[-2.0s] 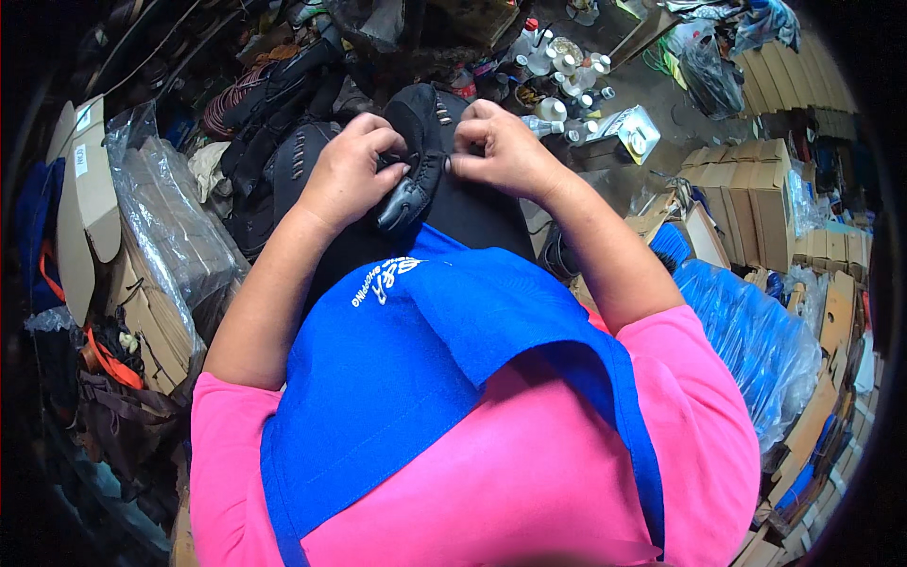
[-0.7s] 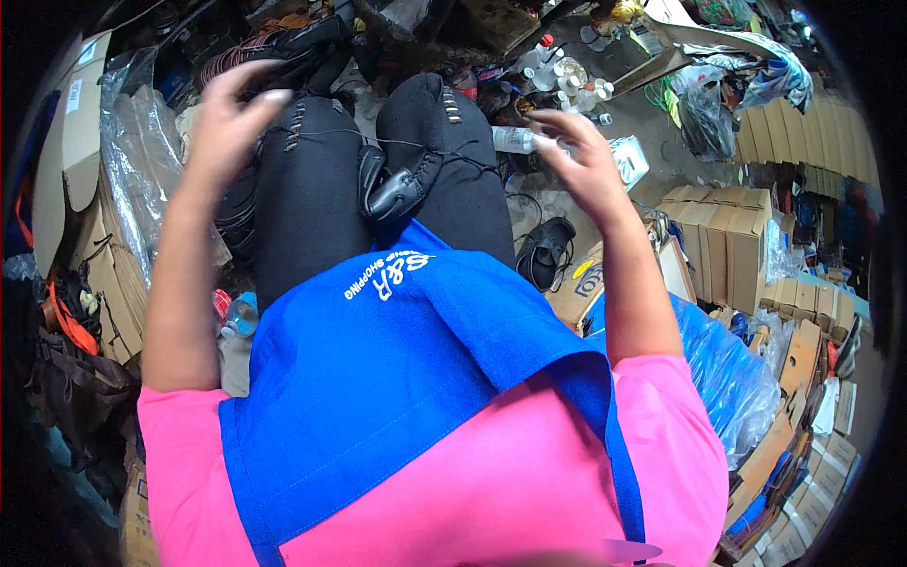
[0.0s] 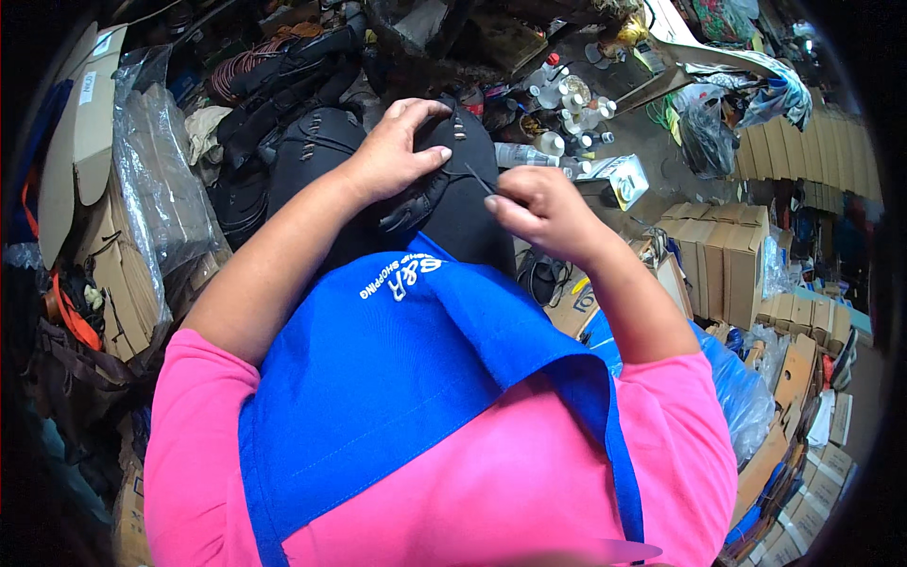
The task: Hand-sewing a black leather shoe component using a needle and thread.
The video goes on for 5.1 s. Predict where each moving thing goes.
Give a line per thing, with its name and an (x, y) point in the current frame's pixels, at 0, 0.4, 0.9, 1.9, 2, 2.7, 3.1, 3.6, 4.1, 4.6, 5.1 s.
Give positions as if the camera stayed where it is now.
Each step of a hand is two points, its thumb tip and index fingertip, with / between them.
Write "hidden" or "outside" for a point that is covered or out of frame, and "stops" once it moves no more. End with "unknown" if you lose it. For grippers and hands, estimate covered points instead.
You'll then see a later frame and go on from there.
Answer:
thin metal awl: (483, 183) (461, 165) (460, 167) hidden hidden hidden hidden hidden hidden hidden hidden
sewing needle: hidden hidden hidden (456, 158) (450, 160) (432, 155) (435, 156) (437, 156) (435, 154) (423, 156) (412, 154)
sewing needle: hidden hidden hidden hidden hidden hidden (410, 150) (420, 154) (424, 154) (445, 155) (454, 153)
black sewing thread: (456, 176) (456, 176) (459, 176) (465, 176) (468, 174) (406, 167) (424, 151) (446, 166) (450, 168) (442, 166) (434, 156)
left hand: (447, 152)/(447, 108) (431, 138)/(441, 116) (422, 145)/(445, 135) (427, 154)/(451, 135) (427, 154)/(451, 134) (371, 131)/(398, 116) (382, 165)/(393, 154) (386, 153)/(406, 146) (400, 149)/(416, 142) (407, 162)/(414, 145) (391, 161)/(386, 150)
right hand: (493, 204)/(513, 207) (490, 184)/(469, 163) (481, 186)/(469, 168) (484, 171)/(461, 156) (480, 172)/(459, 159) (468, 173)/(452, 157) (474, 182)/(449, 158) (471, 161)/(447, 153) (464, 163)/(443, 153) (456, 169)/(446, 150) (466, 158)/(476, 158)

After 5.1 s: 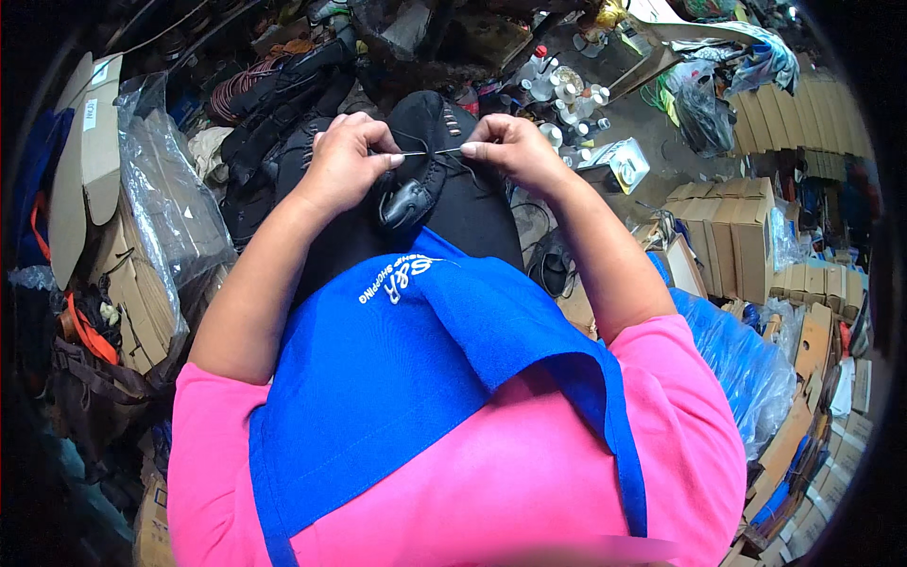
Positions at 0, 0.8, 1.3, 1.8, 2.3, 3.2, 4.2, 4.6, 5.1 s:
sewing needle: (410, 155) (337, 161) (291, 168) (274, 179) hidden hidden hidden hidden hidden
sewing needle: (449, 150) (463, 148) (510, 147) (502, 159) hidden hidden hidden hidden hidden
black sewing thread: (431, 155) (456, 169) (422, 152) (422, 154) (421, 154) (436, 154) (433, 156) (436, 159) (428, 149)
left hand: (390, 163)/(384, 152) (400, 157)/(401, 155) (273, 175)/(275, 168) (271, 188)/(266, 173) (79, 231)/(65, 214) (422, 158)/(432, 142) (406, 147)/(406, 106) (347, 142)/(348, 130) (282, 86)/(278, 120)
right hand: (462, 153)/(472, 153) (487, 132)/(488, 117) (524, 151)/(525, 147) (502, 168)/(496, 155) (651, 225)/(635, 211) (455, 166)/(450, 156) (440, 153)/(445, 152) (504, 123)/(514, 134) (534, 106)/(531, 138)

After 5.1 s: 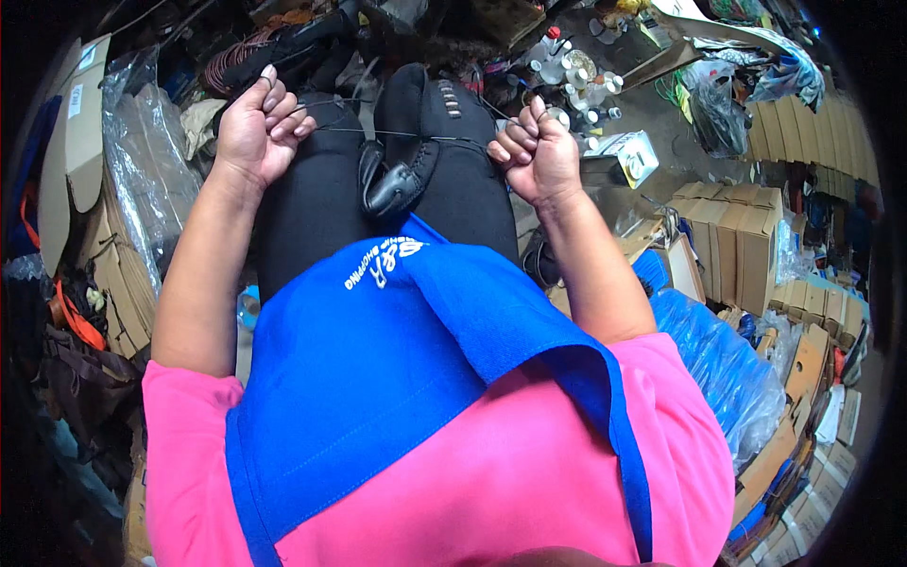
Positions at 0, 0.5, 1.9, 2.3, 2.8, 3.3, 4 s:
black leather shoe upper: (397, 180) (397, 180) (400, 209) (406, 203) stops
thin metal awl: hidden hidden hidden (467, 187) (460, 168) (454, 167) hidden
black sewing thread: (422, 137) (429, 144) (429, 144) (429, 144) (429, 144) (450, 167) (479, 201)
left hand: (269, 67)/(262, 103) (284, 155)/(270, 120) (436, 138)/(443, 104) (452, 148)/(453, 109) (438, 140)/(446, 127) (418, 150)/(457, 141) (430, 155)/(459, 140)
right hand: (542, 96)/(536, 131) (515, 104)/(521, 62) (439, 179)/(463, 167) (476, 209)/(502, 202) (487, 184)/(470, 166) (475, 190)/(463, 173) (468, 171)/(458, 162)

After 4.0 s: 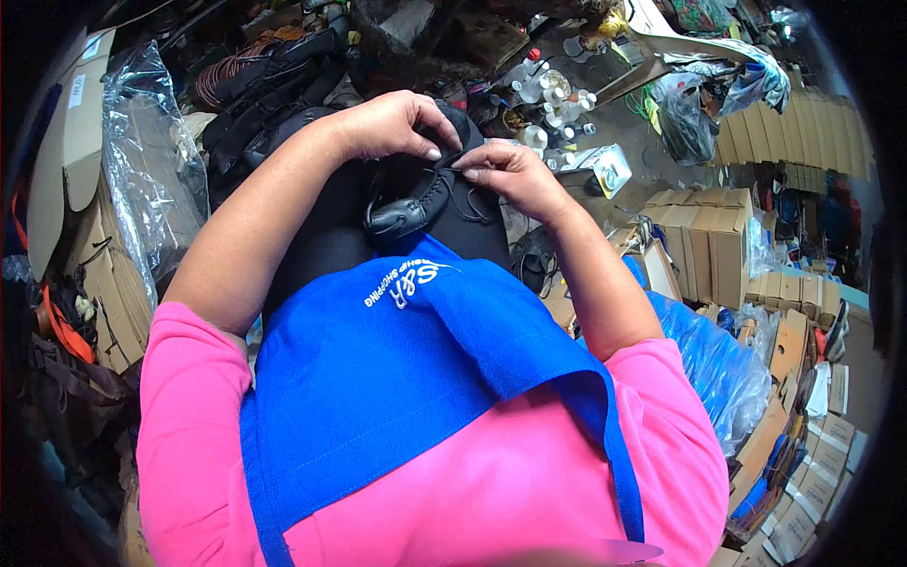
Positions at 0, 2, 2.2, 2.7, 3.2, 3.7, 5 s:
sewing needle: hidden (431, 174) (449, 170) (456, 169) (473, 176) stops
sewing needle: (452, 169) (440, 175) (423, 168) (417, 168) hidden hidden hidden
black sewing thread: (473, 207) (464, 211) (462, 203) (443, 186) (458, 190) (452, 172) (468, 198)
left hand: (429, 162)/(456, 149) (406, 182)/(418, 170) (410, 174)/(417, 161) (401, 169)/(396, 160) (407, 174)/(411, 162) (406, 172)/(412, 161) (448, 192)/(414, 174)
right hand: (464, 178)/(455, 170) (467, 194)/(449, 174) (459, 182)/(447, 165) (463, 173)/(469, 171) (492, 202)/(492, 199) (494, 168)/(493, 148) (526, 170)/(524, 170)

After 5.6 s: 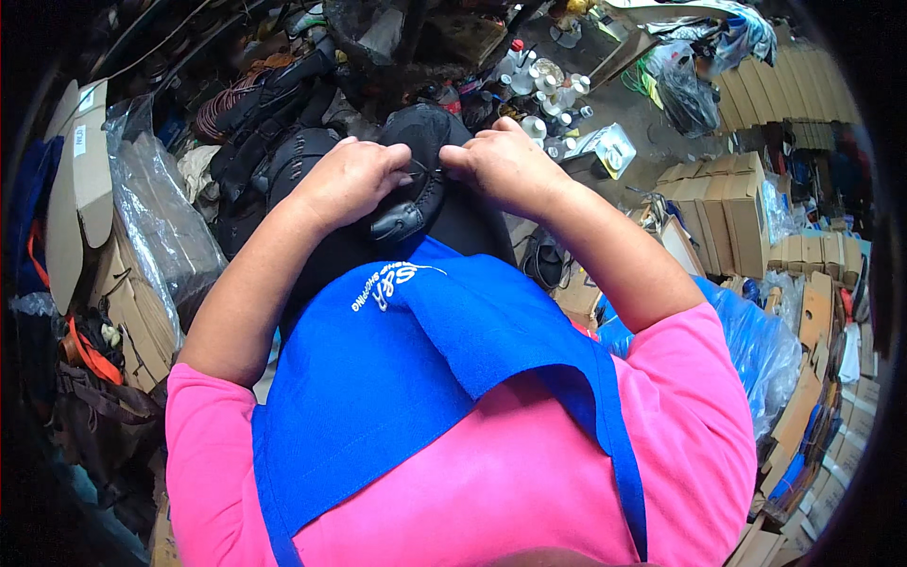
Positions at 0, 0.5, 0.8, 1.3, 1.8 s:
left hand: (396, 178)/(397, 170) (401, 175)/(404, 167) (347, 181)/(351, 173) (388, 193)/(396, 201) unknown
right hand: (462, 175)/(461, 170) (467, 174)/(466, 174) (496, 174)/(488, 170) (459, 141)/(444, 153) (658, 234)/(657, 226)

